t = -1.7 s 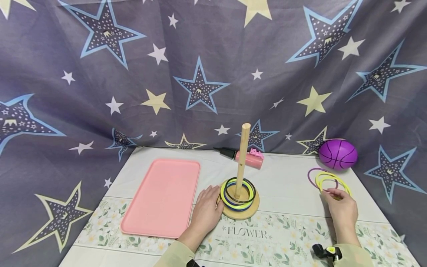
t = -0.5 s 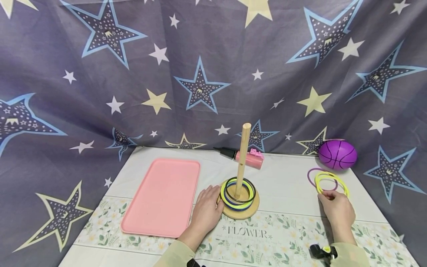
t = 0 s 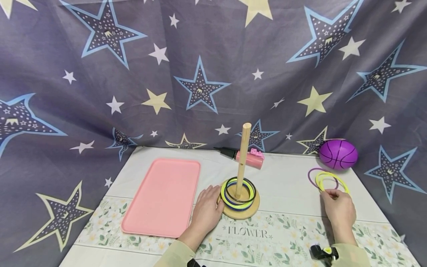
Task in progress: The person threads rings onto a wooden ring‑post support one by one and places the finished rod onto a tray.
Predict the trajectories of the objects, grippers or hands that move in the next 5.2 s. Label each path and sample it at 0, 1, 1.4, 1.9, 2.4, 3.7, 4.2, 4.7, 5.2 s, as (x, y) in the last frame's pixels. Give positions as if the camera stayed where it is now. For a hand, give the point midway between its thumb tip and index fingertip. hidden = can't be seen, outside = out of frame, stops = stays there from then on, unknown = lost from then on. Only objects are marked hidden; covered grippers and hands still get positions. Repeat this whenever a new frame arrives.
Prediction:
yellow plastic ring: (334, 185) (325, 176) (314, 168) (302, 165) (293, 160) (265, 140) (253, 139) (247, 142) (246, 150)
right hand: (320, 191) (329, 176) (324, 169) (317, 162) (306, 155) (276, 130) (264, 129) (258, 133) (257, 142)

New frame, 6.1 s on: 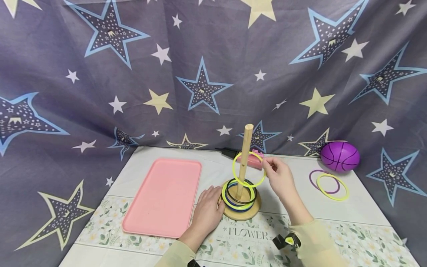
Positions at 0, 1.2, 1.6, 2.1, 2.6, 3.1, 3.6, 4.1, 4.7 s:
yellow plastic ring: (250, 169) (243, 190) stops
right hand: (258, 162) (251, 180) (251, 182) (257, 182) (274, 181) (297, 180) (315, 184) (322, 187) (338, 190)

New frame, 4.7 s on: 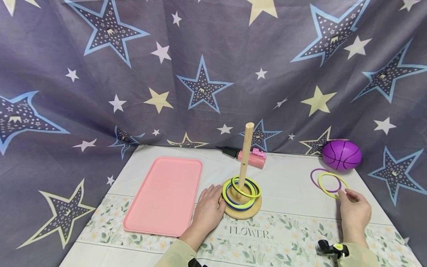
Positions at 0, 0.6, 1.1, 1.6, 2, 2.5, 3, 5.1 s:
yellow plastic ring: (334, 185) (334, 185) (332, 185) (331, 190) (331, 191) (330, 192) (329, 192) (301, 169)
right hand: (339, 189) (345, 187) (342, 189) (343, 193) (343, 192) (343, 190) (339, 190) (308, 161)

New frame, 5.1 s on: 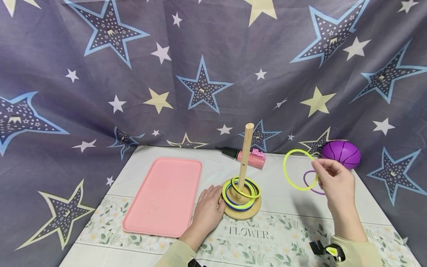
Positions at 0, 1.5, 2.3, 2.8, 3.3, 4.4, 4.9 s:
yellow plastic ring: (301, 170) (272, 147) (255, 142) (253, 148) (253, 159) (251, 179) (248, 184)
right hand: (308, 162) (281, 135) (265, 131) (263, 139) (260, 151) (257, 172) (255, 178)

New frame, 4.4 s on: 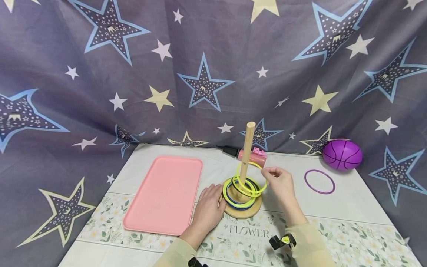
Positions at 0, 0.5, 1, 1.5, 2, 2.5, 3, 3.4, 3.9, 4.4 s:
yellow plastic ring: (252, 178) (249, 183) (247, 185) stops
right hand: (258, 171) (256, 177) (254, 180) (254, 180) (262, 179) (280, 178) (298, 177) (312, 179) (322, 182) (327, 186)

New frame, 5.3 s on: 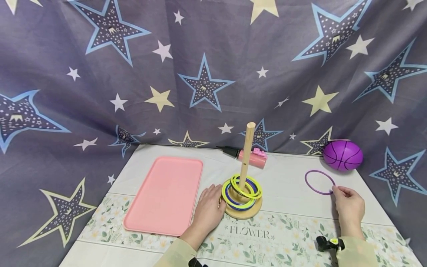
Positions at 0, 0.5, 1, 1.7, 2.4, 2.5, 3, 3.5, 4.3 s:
purple plastic ring: (320, 182) (320, 182) (320, 182) (318, 189) (319, 192) (320, 191) (320, 190) (318, 187) (310, 178)
right hand: (331, 187) (330, 187) (329, 187) (329, 190) (330, 190) (330, 190) (331, 189) (326, 187) (319, 174)

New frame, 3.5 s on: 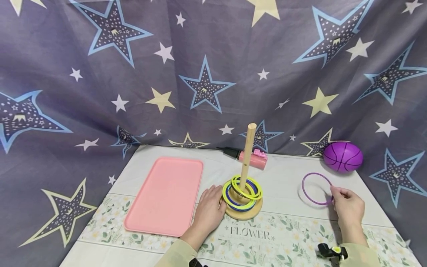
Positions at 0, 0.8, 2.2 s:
purple plastic ring: (318, 188) (310, 179) (292, 159)
right hand: (327, 188) (319, 176) (301, 150)

